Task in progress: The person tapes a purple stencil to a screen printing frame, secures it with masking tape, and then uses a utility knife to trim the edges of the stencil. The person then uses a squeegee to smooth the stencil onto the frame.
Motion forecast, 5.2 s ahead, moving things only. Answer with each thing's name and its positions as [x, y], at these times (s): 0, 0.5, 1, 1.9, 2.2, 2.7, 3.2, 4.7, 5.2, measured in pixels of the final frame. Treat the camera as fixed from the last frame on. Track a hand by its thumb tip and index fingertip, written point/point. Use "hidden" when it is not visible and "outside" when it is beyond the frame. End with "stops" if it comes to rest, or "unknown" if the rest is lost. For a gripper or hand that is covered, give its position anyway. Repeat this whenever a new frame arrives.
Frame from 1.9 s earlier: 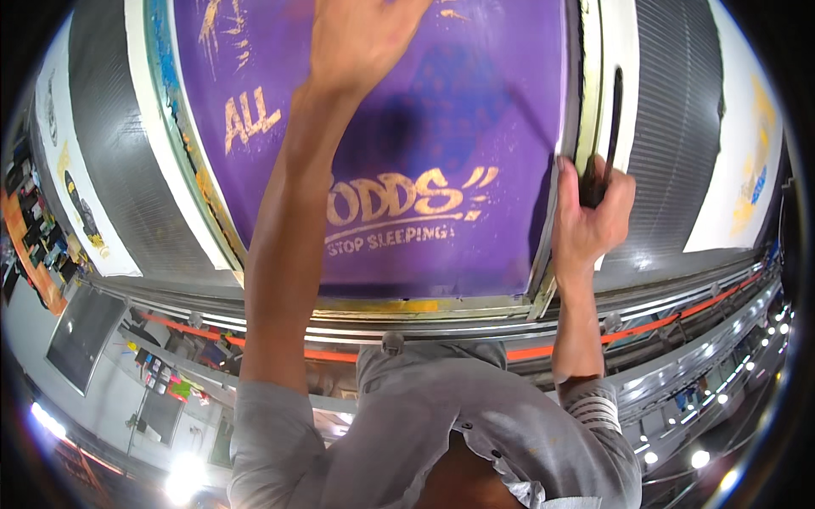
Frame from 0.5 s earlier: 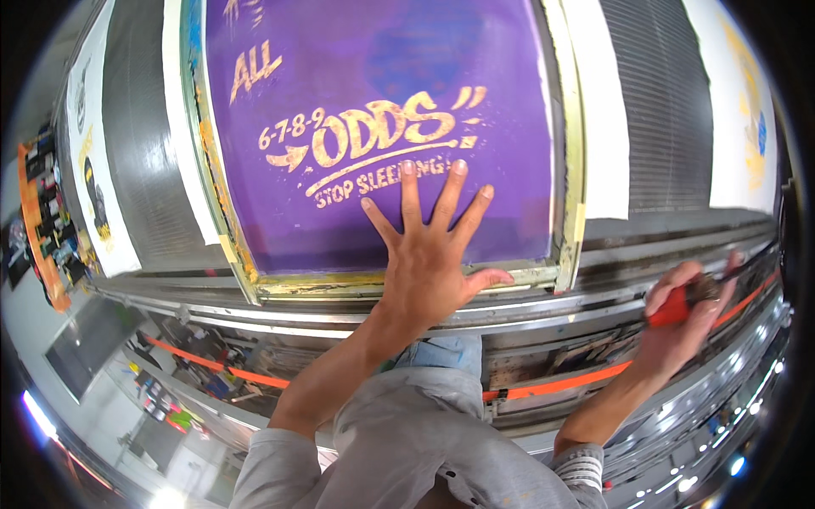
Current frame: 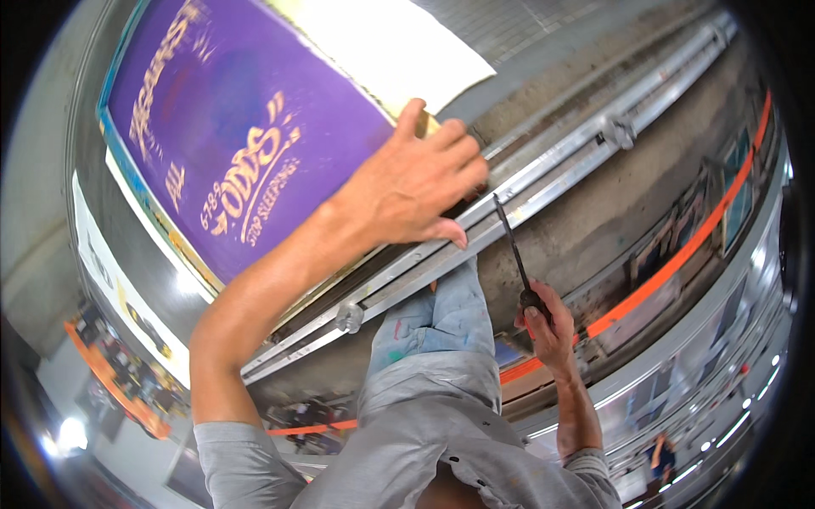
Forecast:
screen printing frame with purple stencil: [219, 127] [223, 109] [228, 112] [228, 109] [199, 139] [195, 139] [188, 142] [199, 159] [243, 134]
red-handled screwdriver: [526, 288] [517, 271] [524, 277] [514, 268] [583, 284] [412, 17] [385, 26] [384, 17] [377, 20]
left hand: [462, 238]/[469, 166] [468, 232]/[455, 168] [471, 233]/[455, 172] [460, 237]/[454, 176] [488, 226]/[486, 173] [218, 266]/[189, 272] [220, 269]/[204, 259] [220, 272]/[202, 260] [260, 259]/[217, 244]
right hand: [527, 311]/[527, 282] [528, 306]/[526, 277] [533, 301]/[550, 274] [539, 288]/[515, 274] [593, 301]/[572, 270] [395, 61]/[418, 25] [375, 52]/[390, 22] [376, 44]/[384, 18] [364, 43]/[382, 24]

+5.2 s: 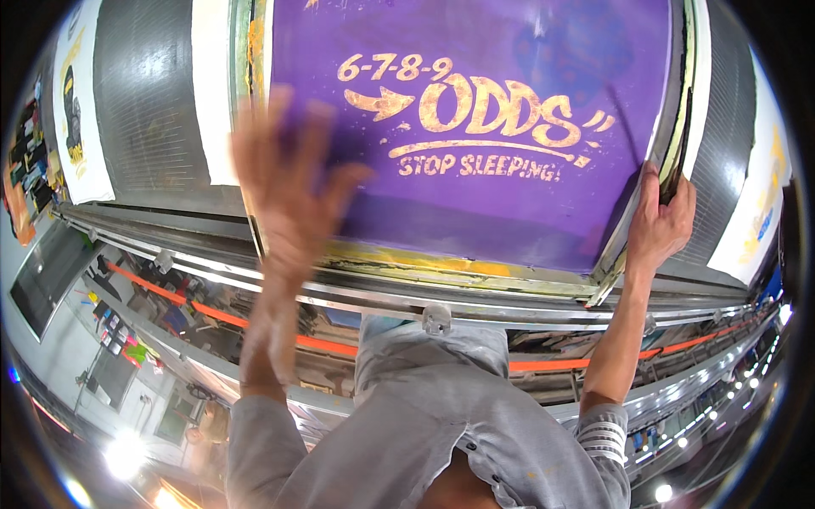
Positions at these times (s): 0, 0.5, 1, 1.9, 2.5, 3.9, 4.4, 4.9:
screen printing frame with purple stencil: [465, 19] [457, 21] [461, 26] [484, 23] [490, 26] [654, 130] stops
red-handled screwdriver: [672, 172] [675, 176] [676, 179] [666, 168] [662, 175] [528, 336] stops
left hand: [368, 175]/[329, 107] [512, 255]/[501, 160] [509, 256]/[500, 159] [496, 247]/[479, 155] [542, 261]/[550, 171] [556, 305]/[583, 275] [557, 307]/[583, 279] [558, 305]/[584, 284]
right hand: [653, 164]/[666, 168] [655, 165]/[665, 174] [654, 168]/[665, 168] [644, 165]/[668, 164] [643, 167]/[669, 164] [532, 336]/[512, 360] [532, 334]/[514, 356] [536, 336]/[519, 353]

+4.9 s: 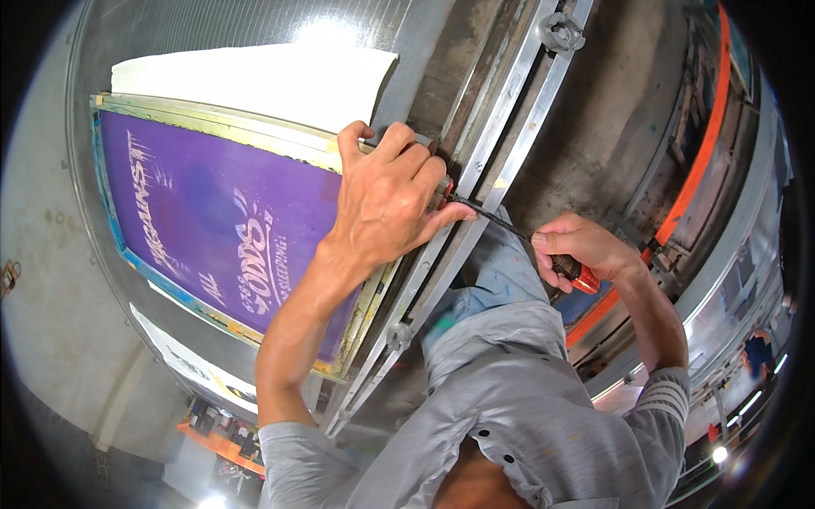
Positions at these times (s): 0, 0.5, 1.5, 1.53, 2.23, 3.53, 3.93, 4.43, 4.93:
screen printing frame with purple stencil: [204, 216] [202, 217] [211, 241] [211, 241] [212, 251] [218, 260] [218, 260] [229, 243] [233, 238]
red-handled screwdriver: [535, 244] [533, 238] [420, 63] [386, 56] [271, 75] [275, 66] [274, 67] stops
left hand: [466, 217]/[435, 180] [464, 222]/[438, 178] [324, 299]/[291, 295] [302, 307]/[270, 306] [303, 337]/[266, 335] [297, 337]/[264, 338] [297, 337]/[264, 338] [306, 340]/[265, 338] [350, 306]/[291, 284]
right hand: [533, 238]/[550, 267] [535, 238]/[556, 267] [416, 98]/[401, 69] [383, 90]/[367, 59] [280, 101]/[299, 79] [284, 89]/[300, 71] [280, 93]/[296, 67] [287, 92]/[290, 74] [287, 98]/[287, 75]

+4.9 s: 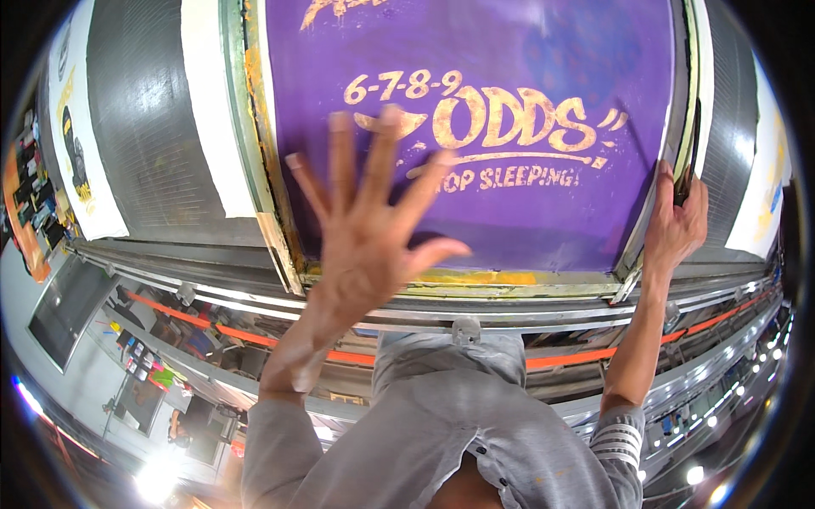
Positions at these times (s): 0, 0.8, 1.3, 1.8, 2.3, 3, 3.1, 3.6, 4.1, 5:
screen printing frame with purple stencil: [465, 23] [479, 6] stops
red-handled screwdriver: [689, 172] [689, 179] [681, 175] [673, 181] [679, 167] [689, 170] [684, 174] [682, 199] [675, 204] [671, 217]
right hand: [666, 168]/[677, 167] [668, 170]/[678, 166] [660, 166]/[680, 166] [655, 168]/[679, 166] [661, 165]/[678, 161] [670, 166]/[681, 166] [667, 168]/[680, 166] [667, 180]/[682, 176] [663, 200]/[685, 177] [660, 209]/[688, 187]

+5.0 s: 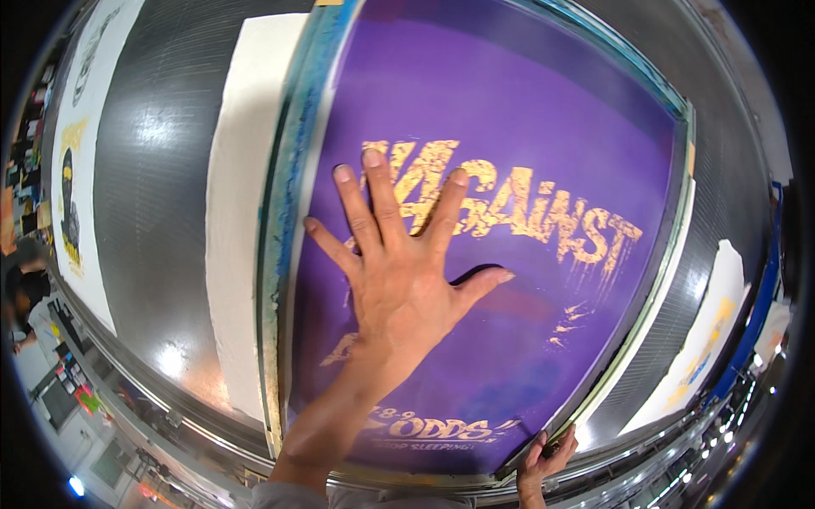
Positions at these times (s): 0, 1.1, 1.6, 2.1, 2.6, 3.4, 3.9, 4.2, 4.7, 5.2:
red-handled screwdriver: [553, 443] [540, 448] [530, 458] [528, 459] [528, 454] [555, 425] [558, 427] [561, 425] [566, 422] [571, 421]
left hand: [492, 276]/[458, 176] [546, 317]/[549, 220] [574, 324]/[593, 236] [583, 334]/[608, 251] [590, 317]/[624, 255] [478, 463]/[500, 418] [475, 462]/[494, 420] [474, 460]/[493, 419] [448, 470]/[460, 432] [459, 470]/[471, 427]
right hand: [547, 436]/[575, 424] [533, 437]/[560, 430] [521, 439]/[556, 430] [520, 439]/[556, 429] [526, 437]/[558, 426] [545, 422]/[573, 415] [549, 423]/[570, 417] [552, 422]/[571, 416] stops

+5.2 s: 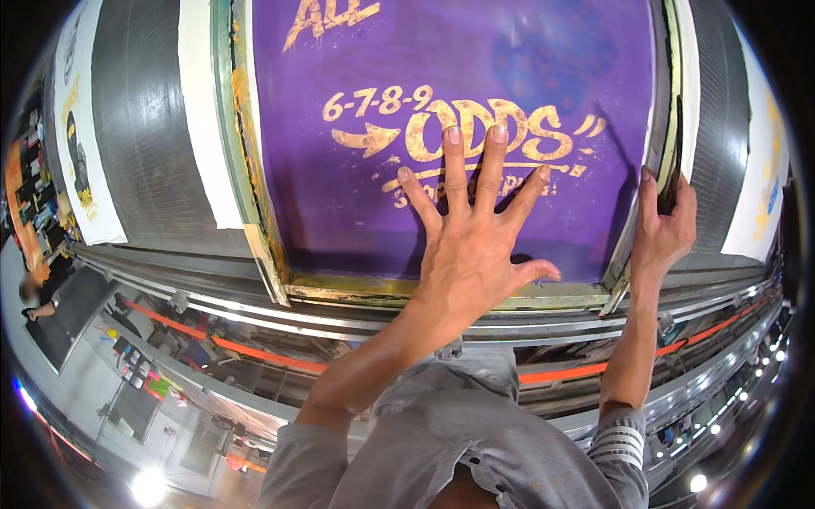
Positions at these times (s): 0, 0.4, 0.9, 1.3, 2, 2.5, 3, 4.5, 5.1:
left hand: [547, 275]/[542, 174] [557, 285]/[536, 190] unknown
right hand: [652, 173]/[671, 165] [653, 173]/[672, 174] [655, 167]/[667, 181] [656, 174]/[667, 184] [656, 169]/[668, 173] [656, 170]/[670, 175] [655, 169]/[668, 172] [666, 180]/[671, 185] [650, 192]/[674, 162]

